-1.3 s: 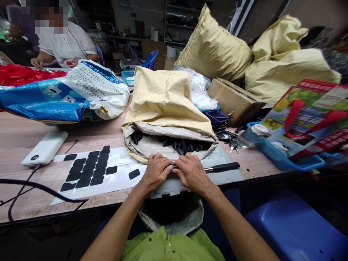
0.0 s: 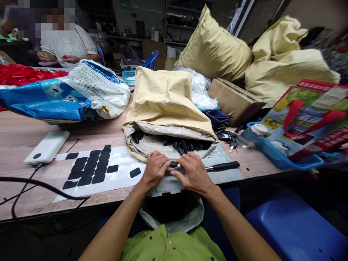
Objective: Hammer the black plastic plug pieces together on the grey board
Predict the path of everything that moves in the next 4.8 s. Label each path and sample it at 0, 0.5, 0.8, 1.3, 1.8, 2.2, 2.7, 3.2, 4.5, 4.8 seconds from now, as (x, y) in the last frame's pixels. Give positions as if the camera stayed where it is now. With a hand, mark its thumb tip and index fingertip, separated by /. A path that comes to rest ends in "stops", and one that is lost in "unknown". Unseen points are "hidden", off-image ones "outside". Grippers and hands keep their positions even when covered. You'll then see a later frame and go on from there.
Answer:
left hand: (171, 162)/(169, 169) (173, 163)/(168, 172) (173, 164)/(174, 166) (173, 165)/(175, 166) (172, 164)/(171, 166) (172, 163)/(172, 166) (174, 163)/(170, 171) (173, 165)/(170, 174) (168, 145)/(167, 144) (165, 148)/(163, 147)
right hand: (172, 171)/(176, 166) (173, 171)/(177, 168) (175, 170)/(179, 167) (174, 169)/(179, 167) (172, 167)/(176, 167) (173, 169)/(176, 167) (173, 171)/(177, 169) (175, 174)/(177, 169) (211, 161)/(210, 161) (211, 161)/(210, 162)

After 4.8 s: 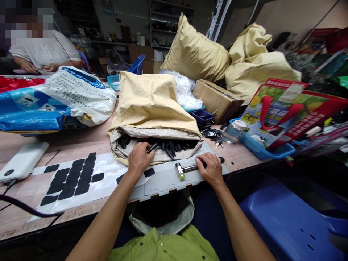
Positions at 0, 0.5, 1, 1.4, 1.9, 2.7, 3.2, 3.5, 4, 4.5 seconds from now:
small mallet with yellow tip and black handle: (200, 166) (199, 166) (200, 166) (197, 169) (193, 173) (209, 165) stops
black plastic plug piece: (152, 148) (151, 160) (160, 166) (159, 168) (160, 168) (159, 166) (159, 165) (164, 179) hidden hidden
left hand: (153, 151)/(151, 150) (154, 163)/(152, 163) (162, 168)/(163, 165) (162, 169)/(162, 166) (162, 171)/(163, 167) (161, 166)/(162, 166) (159, 162)/(160, 169) (165, 180)/(165, 181) (173, 195)/(170, 185) (161, 149)/(159, 150)
right hand: (197, 159)/(197, 159) (197, 159)/(197, 159) (195, 167)/(196, 166) (191, 166)/(189, 164) (184, 169)/(181, 165) (201, 163)/(200, 161) stops

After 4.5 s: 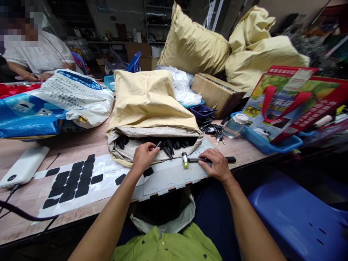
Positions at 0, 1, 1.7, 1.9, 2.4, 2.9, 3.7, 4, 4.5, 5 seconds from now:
small mallet with yellow tip and black handle: (208, 160) (195, 167) (191, 170) (205, 164) (208, 160) stops
black plastic plug piece: (157, 146) (160, 167) (159, 168) (159, 166) (159, 166) (160, 166) (160, 168) (160, 168) (161, 170) hidden
left hand: (159, 148)/(157, 149) (162, 170)/(160, 166) (162, 169)/(160, 166) (160, 165)/(161, 167) (157, 162)/(155, 172) (157, 162)/(156, 171) (158, 163)/(155, 172) (158, 164)/(156, 172) (158, 166)/(157, 174) (164, 207)/(164, 204)
right hand: (200, 161)/(200, 159) (186, 165)/(181, 159) (181, 166)/(176, 162) (195, 160)/(191, 157) (199, 160)/(197, 158) stops

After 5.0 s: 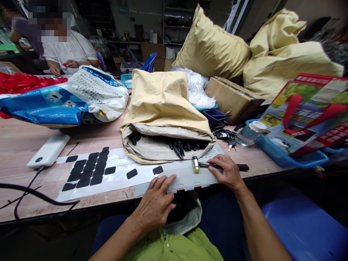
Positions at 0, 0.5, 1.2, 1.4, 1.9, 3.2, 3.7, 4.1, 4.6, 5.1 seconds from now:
small mallet with yellow tip and black handle: (219, 166) (220, 166) (219, 166) (220, 166) (204, 170) (213, 164) stops
black plastic plug piece: hidden (178, 153) (167, 158) (169, 163) (169, 164) (169, 162) (185, 203) hidden hidden hidden
black plastic plug piece: hidden hidden (182, 149) (182, 149) (182, 149) (182, 149) (182, 149) (182, 149) (184, 149) (168, 166)
left hand: (171, 208)/(171, 204) (174, 152)/(179, 150) (168, 162)/(167, 158) (170, 167)/(170, 162) (171, 167)/(171, 163) (169, 161)/(171, 161) (182, 200)/(183, 199) (181, 206)/(181, 204) (184, 154)/(184, 154) (169, 168)/(171, 166)
right hand: (210, 166)/(208, 163) (211, 166)/(208, 163) (210, 166)/(208, 162) (210, 165)/(208, 162) (197, 165)/(193, 162) (204, 163)/(202, 161) stops

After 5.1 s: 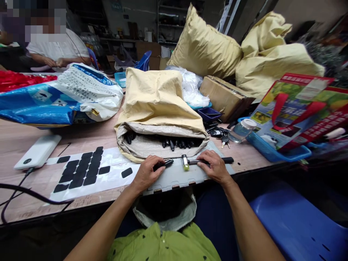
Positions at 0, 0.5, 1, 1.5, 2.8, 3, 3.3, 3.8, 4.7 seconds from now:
small mallet with yellow tip and black handle: (207, 162) (209, 161) (197, 167) (198, 165) (204, 159) stops
right hand: (199, 162)/(198, 160) (198, 159)/(196, 157) (188, 164)/(183, 159) (187, 161)/(183, 157) (168, 166)/(169, 157) (168, 168)/(171, 161) (168, 166)/(172, 163) (166, 167)/(170, 168) (169, 170)/(173, 170)

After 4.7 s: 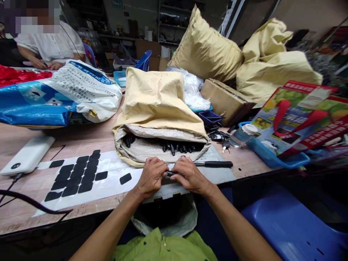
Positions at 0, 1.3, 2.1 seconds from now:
small mallet with yellow tip and black handle: (206, 164) (206, 164) (202, 173)
left hand: (167, 172)/(168, 173) (169, 170)/(169, 169) (169, 171)/(169, 166)
right hand: (170, 176)/(174, 176) (198, 163)/(196, 159) (198, 170)/(194, 167)

